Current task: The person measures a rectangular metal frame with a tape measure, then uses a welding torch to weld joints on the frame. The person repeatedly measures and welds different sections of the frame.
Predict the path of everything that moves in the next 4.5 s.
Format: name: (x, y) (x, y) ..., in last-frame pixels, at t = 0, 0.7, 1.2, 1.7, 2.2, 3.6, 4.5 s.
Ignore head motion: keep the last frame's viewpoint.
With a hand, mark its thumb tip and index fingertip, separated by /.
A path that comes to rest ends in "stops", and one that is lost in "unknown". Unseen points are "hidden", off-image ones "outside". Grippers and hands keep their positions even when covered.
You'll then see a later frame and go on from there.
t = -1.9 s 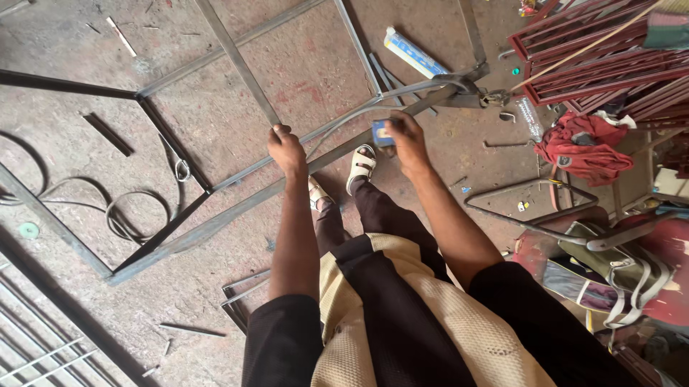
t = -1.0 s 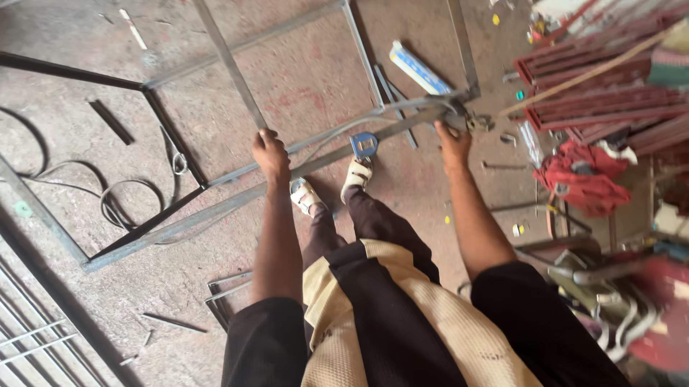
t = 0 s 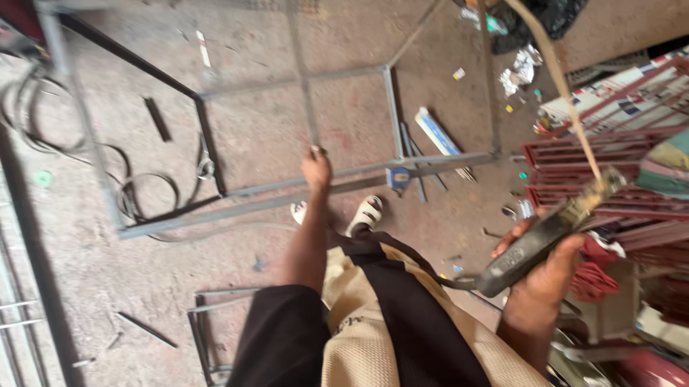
welding electrode holder with rod: (544, 236) (374, 89) (379, 88) (401, 97) (389, 92) (370, 159) (370, 157)
flat steel crossbar: (303, 75) (313, 78) (316, 82) (316, 83) (317, 80) (315, 80) (314, 73)
left hand: (316, 145)/(323, 151) (327, 146)/(331, 153) (328, 148)/(333, 155) stops
right hand: (580, 248)/(538, 223) (372, 77)/(373, 82) (375, 76)/(377, 87) (417, 75)/(398, 83) (388, 90)/(390, 91) (364, 171)/(382, 157) (357, 175)/(378, 162)

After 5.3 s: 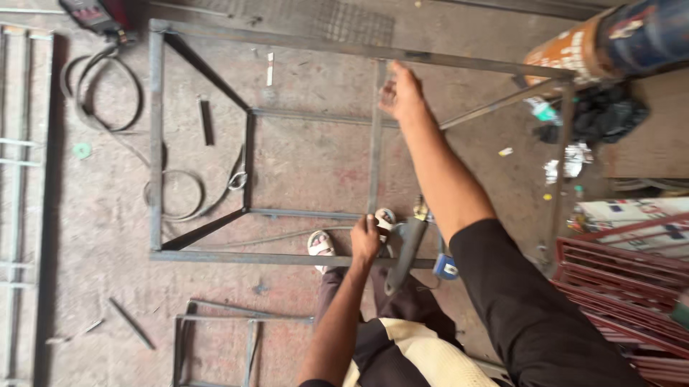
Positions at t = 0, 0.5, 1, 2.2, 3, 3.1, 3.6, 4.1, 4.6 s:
blue tape measure: (446, 267) (446, 267) (446, 267) (446, 267) (446, 267) (446, 267) (447, 270) (452, 160) (393, 84)
right hand: (397, 57)/(389, 72) (385, 70)/(382, 68) (382, 67)/(378, 64) (383, 59)/(377, 63) (400, 58)/(402, 66) (416, 74)/(420, 79) (434, 275)/(457, 263) (461, 135)/(456, 146) (390, 62)/(386, 69)

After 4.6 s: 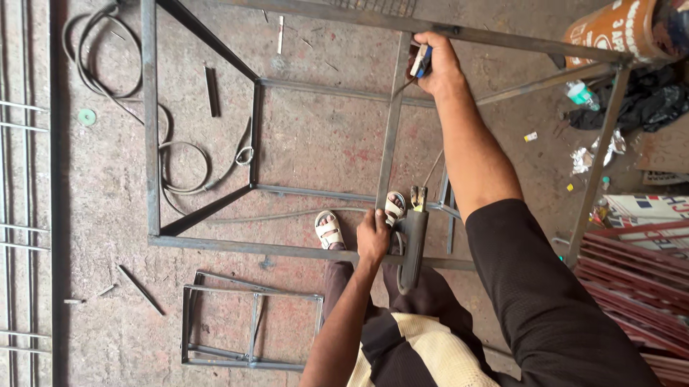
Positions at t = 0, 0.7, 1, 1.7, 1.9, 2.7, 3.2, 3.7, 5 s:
blue tape measure: (420, 60) (416, 56) (432, 74) (401, 246) (400, 245) (589, 317) (393, 68) (365, 29) (440, 52)
flat steel crossbar: (392, 129) (394, 126) (393, 129) (396, 145) (400, 140) (399, 127) (400, 155) (401, 136) (391, 134)
right hand: (419, 34)/(413, 42) (410, 26)/(404, 31) (434, 44)/(425, 57) (408, 251)/(409, 232) (400, 252)/(395, 226) (580, 320)/(572, 293) (377, 70)/(376, 61) (357, 38)/(347, 18) (433, 60)/(430, 45)

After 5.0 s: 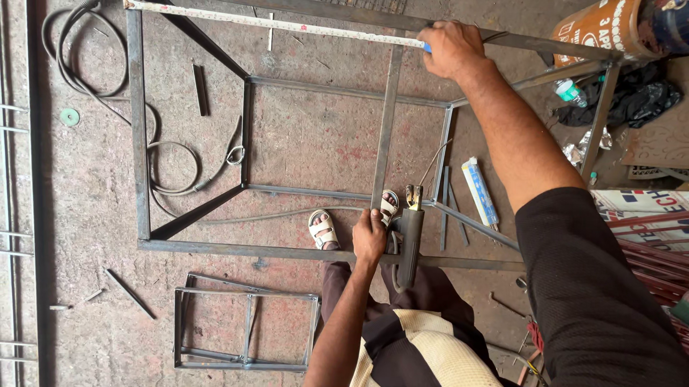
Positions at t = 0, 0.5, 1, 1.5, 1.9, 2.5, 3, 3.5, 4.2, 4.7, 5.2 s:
blue tape measure: (435, 47) (435, 50) (436, 50) (436, 49) (436, 49) (435, 51) (434, 49) (433, 48) (502, 134) (569, 256) (539, 260)
flat steel crossbar: (386, 129) (388, 130) (387, 129) (387, 128) (386, 128) (386, 129) (386, 127) (384, 128) (377, 134) (360, 115) (365, 115)
left hand: (374, 210)/(377, 215) (375, 210)/(377, 217) (375, 210)/(377, 217) (375, 210)/(378, 217) (374, 210)/(378, 217) (373, 210)/(377, 216) (373, 209)/(376, 217) (374, 209)/(375, 216) (367, 204)/(369, 211) (352, 199)/(358, 208) (354, 198)/(360, 207)
right hand: (428, 55)/(425, 41) (427, 58)/(423, 42) (429, 58)/(425, 43) (429, 59)/(424, 44) (428, 59)/(424, 43) (429, 59)/(424, 44) (428, 60)/(423, 45) (412, 54)/(413, 47) (483, 117)/(483, 124) (552, 240)/(566, 247) (517, 244)/(552, 247)

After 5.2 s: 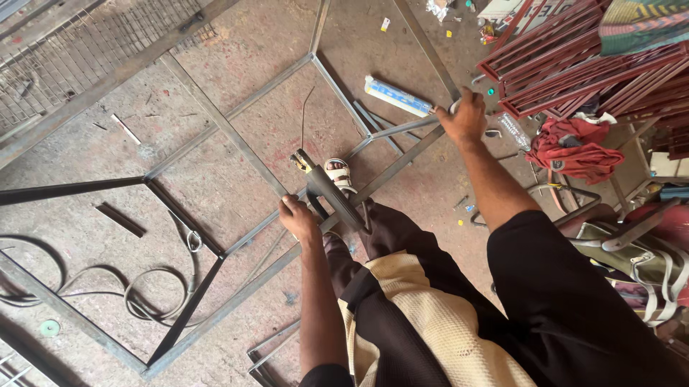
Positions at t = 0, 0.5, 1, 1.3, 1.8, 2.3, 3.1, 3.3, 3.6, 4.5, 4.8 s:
welding electrode holder with rod: (328, 191) (320, 184) (324, 189) (348, 143) (277, 93) (274, 100) (303, 140) (316, 126) (292, 164) stops
flat steel crossbar: (228, 131) (234, 131) (240, 126) (244, 131) (247, 130) (248, 127) stops
left hand: (285, 196)/(297, 198) (288, 191)/(300, 192) (293, 188)/(300, 187) (295, 191)/(304, 193) (297, 192)/(305, 193) (299, 191)/(307, 194) (297, 189)/(307, 191) stops
right hand: (438, 111)/(464, 87) (336, 195)/(345, 167) (340, 197)/(342, 170) (348, 156)/(352, 121) (293, 114)/(288, 70) (292, 121)/(281, 85) (317, 149)/(307, 114) (324, 135)/(316, 112) (305, 171)/(299, 133) (314, 174)/(304, 138) (312, 174)/(301, 137)

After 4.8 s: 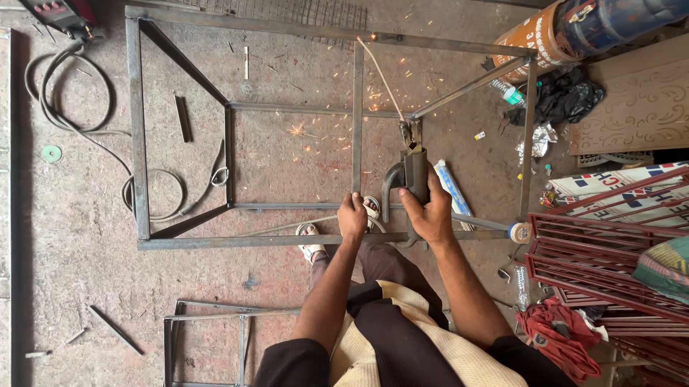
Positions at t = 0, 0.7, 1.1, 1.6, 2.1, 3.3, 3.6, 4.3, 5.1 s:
welding electrode holder with rod: (416, 172) (415, 171) (414, 169) (413, 169) (420, 167) (415, 167) (415, 168) (458, 194) (434, 217)
right hand: (403, 189)/(419, 159) (403, 189)/(417, 159) (404, 186)/(418, 155) (402, 185)/(418, 154) (408, 185)/(420, 157) (404, 182)/(420, 150) (404, 184)/(420, 153) (442, 204)/(465, 180) (423, 225)/(443, 212)

